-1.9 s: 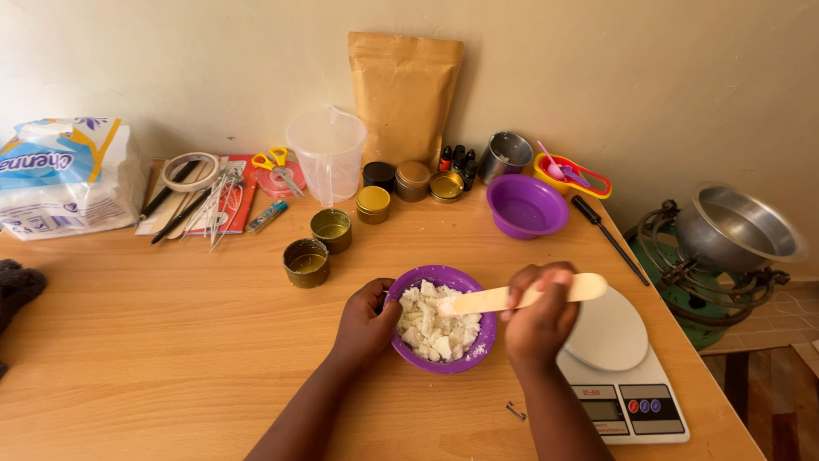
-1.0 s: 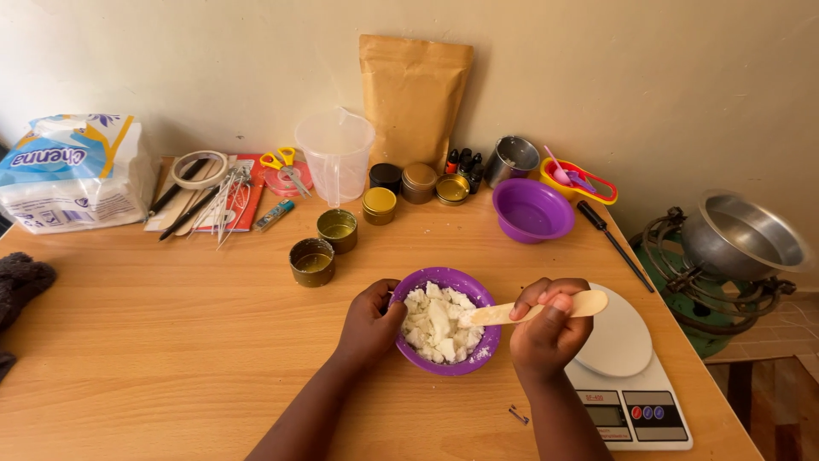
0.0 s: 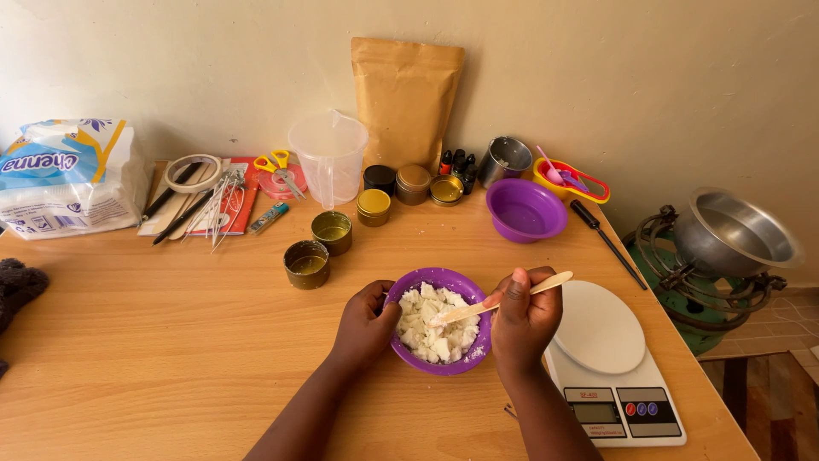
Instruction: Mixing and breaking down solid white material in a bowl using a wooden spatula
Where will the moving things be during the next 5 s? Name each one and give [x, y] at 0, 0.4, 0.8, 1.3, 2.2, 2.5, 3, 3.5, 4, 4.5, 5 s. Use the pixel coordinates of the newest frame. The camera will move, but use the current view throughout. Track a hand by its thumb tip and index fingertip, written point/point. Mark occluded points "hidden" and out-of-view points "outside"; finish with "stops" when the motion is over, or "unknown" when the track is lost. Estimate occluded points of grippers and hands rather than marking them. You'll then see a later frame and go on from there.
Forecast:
wooden spatula: [502, 298] [494, 300] [518, 297] [504, 302] [493, 301] [489, 302] [513, 309] [526, 304] [513, 311] [531, 303] [541, 305]
right hand: [523, 270]/[514, 287] [510, 271]/[501, 291] [548, 271]/[531, 287] [523, 272]/[512, 292] [506, 273]/[498, 296] [501, 273]/[492, 297] [525, 295]/[511, 306] [550, 280]/[534, 300] [536, 311]/[505, 304] [581, 299]/[539, 302] [581, 291]/[541, 298]

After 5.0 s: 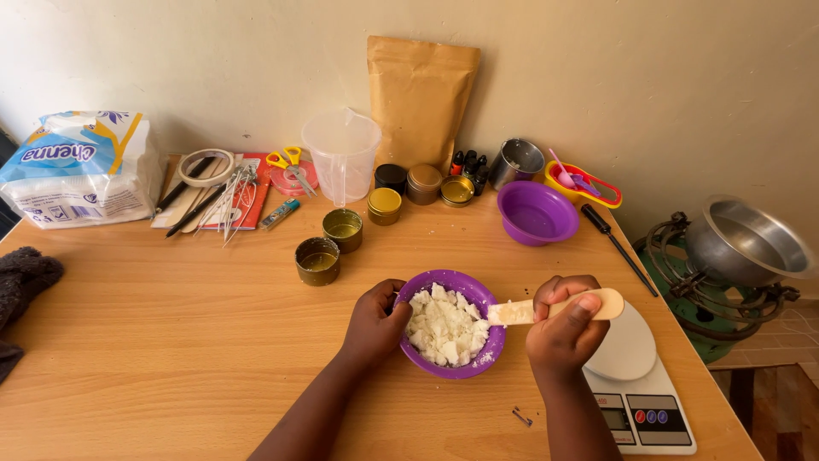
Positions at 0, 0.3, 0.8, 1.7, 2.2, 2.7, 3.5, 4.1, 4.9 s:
wooden spatula: [555, 309] [547, 302] [553, 305] [544, 302] [555, 301] [520, 299] [511, 306] [539, 307] [545, 307]
right hand: [597, 296]/[555, 302] [585, 280]/[545, 295] [613, 292]/[566, 296] [586, 279]/[549, 293] [610, 292]/[567, 293] [544, 281]/[510, 293] [548, 280]/[513, 296] [567, 297]/[535, 303] [594, 294]/[550, 300]

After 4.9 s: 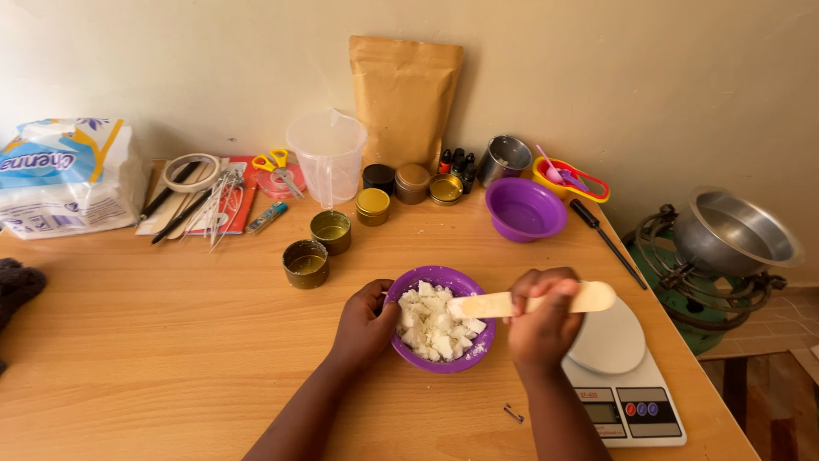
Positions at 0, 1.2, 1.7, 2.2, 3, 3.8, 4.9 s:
wooden spatula: [531, 302] [513, 298] [522, 300] [510, 302] [480, 327] [528, 307] [538, 317]
right hand: [578, 288]/[536, 295] [548, 264]/[515, 288] [551, 287]/[517, 296] [561, 280]/[522, 295] [494, 315]/[473, 331] [566, 297]/[529, 309] [565, 298]/[533, 323]

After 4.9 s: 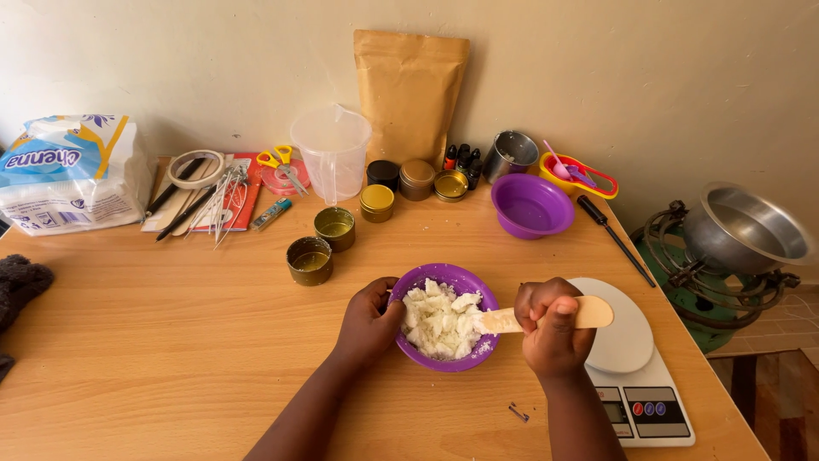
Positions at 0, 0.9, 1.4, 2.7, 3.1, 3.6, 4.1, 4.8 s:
wooden spatula: [544, 316] [519, 301] [529, 309] [525, 301] [502, 286] [502, 279] [521, 294] [506, 305]
right hand: [572, 297]/[538, 322] [533, 269]/[506, 303] [567, 289]/[531, 307] [549, 277]/[520, 290] [513, 273]/[501, 277] [522, 266]/[513, 268] [546, 266]/[522, 281] [518, 284]/[495, 301]

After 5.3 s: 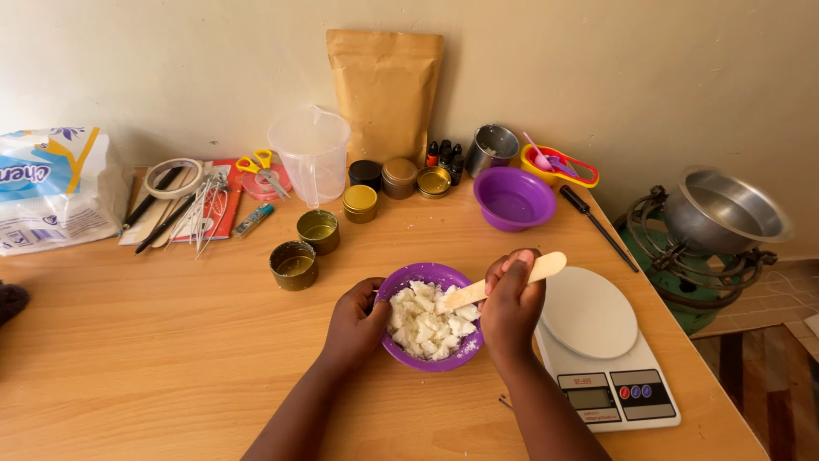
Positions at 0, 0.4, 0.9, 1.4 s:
wooden spatula: [500, 283] [481, 294] [520, 290] [496, 291]
right hand: [526, 255]/[505, 272] [504, 265]/[483, 284] [548, 267]/[521, 282] [519, 263]/[496, 285]

